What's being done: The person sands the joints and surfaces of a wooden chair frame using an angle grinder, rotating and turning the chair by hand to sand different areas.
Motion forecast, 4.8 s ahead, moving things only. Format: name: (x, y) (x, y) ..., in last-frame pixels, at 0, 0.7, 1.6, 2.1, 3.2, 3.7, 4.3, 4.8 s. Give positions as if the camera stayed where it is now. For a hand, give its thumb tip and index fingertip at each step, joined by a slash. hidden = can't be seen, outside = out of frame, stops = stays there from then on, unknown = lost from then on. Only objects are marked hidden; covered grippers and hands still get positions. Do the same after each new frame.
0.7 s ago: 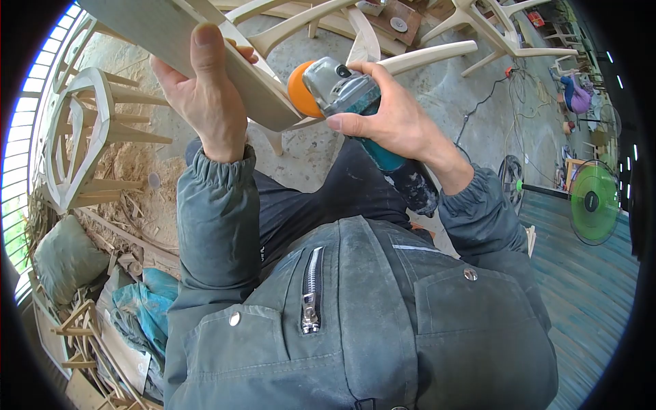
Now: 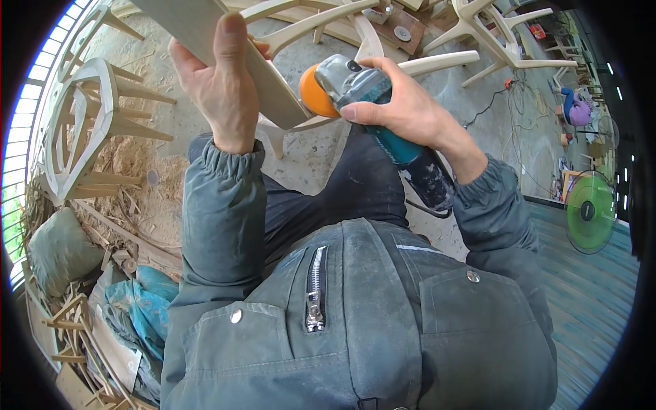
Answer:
teal angle grinder with orange sanding disc: (369, 108) (393, 124) (396, 133) (372, 136) (478, 114) (456, 102) (460, 114) (480, 132)
pale wooden chair frame: (251, 72) (265, 81) (268, 87) hidden (265, 73) (275, 67) (285, 52) (276, 67)
right hand: (349, 114)/(370, 65) (381, 134)/(406, 83) (376, 150)/(409, 101) (362, 165)/(386, 108) (471, 91)/(480, 80) (441, 91)/(450, 64) (454, 117)/(467, 87) (490, 109)/(483, 105)

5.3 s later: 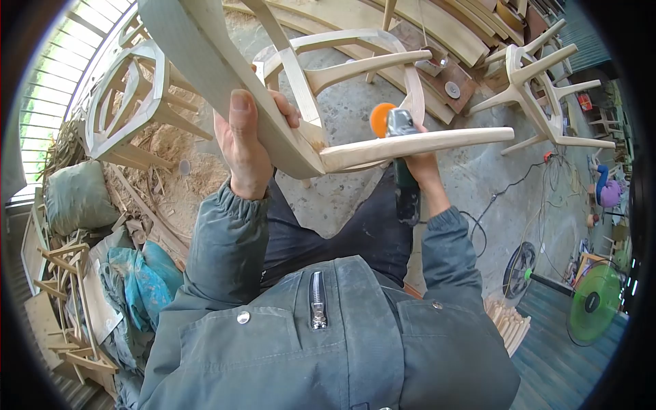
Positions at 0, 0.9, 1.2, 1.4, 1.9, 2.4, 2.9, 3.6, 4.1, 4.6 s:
teal angle grinder with orange sanding disc: (402, 138) (372, 115) (356, 95) (340, 88) (330, 80) (334, 89) (329, 83) (331, 87) (336, 89) (342, 101)
left hand: (229, 94)/(264, 79) (388, 174)/(384, 173) (385, 156)/(372, 146) (382, 134)/(354, 126) (367, 118)/(344, 115) (375, 126)/(348, 123) (370, 121)/(347, 117) (371, 127)/(347, 123) (377, 132)/(351, 126) (387, 148)/(359, 140)
right hand: (393, 141)/(408, 120) (367, 100)/(369, 99) (342, 85)/(351, 78) (321, 83)/(339, 65) (309, 70)/(331, 56) (312, 81)/(332, 63) (307, 75)/(328, 58) (309, 79)/(330, 62) (317, 83)/(334, 66) (321, 97)/(337, 76)

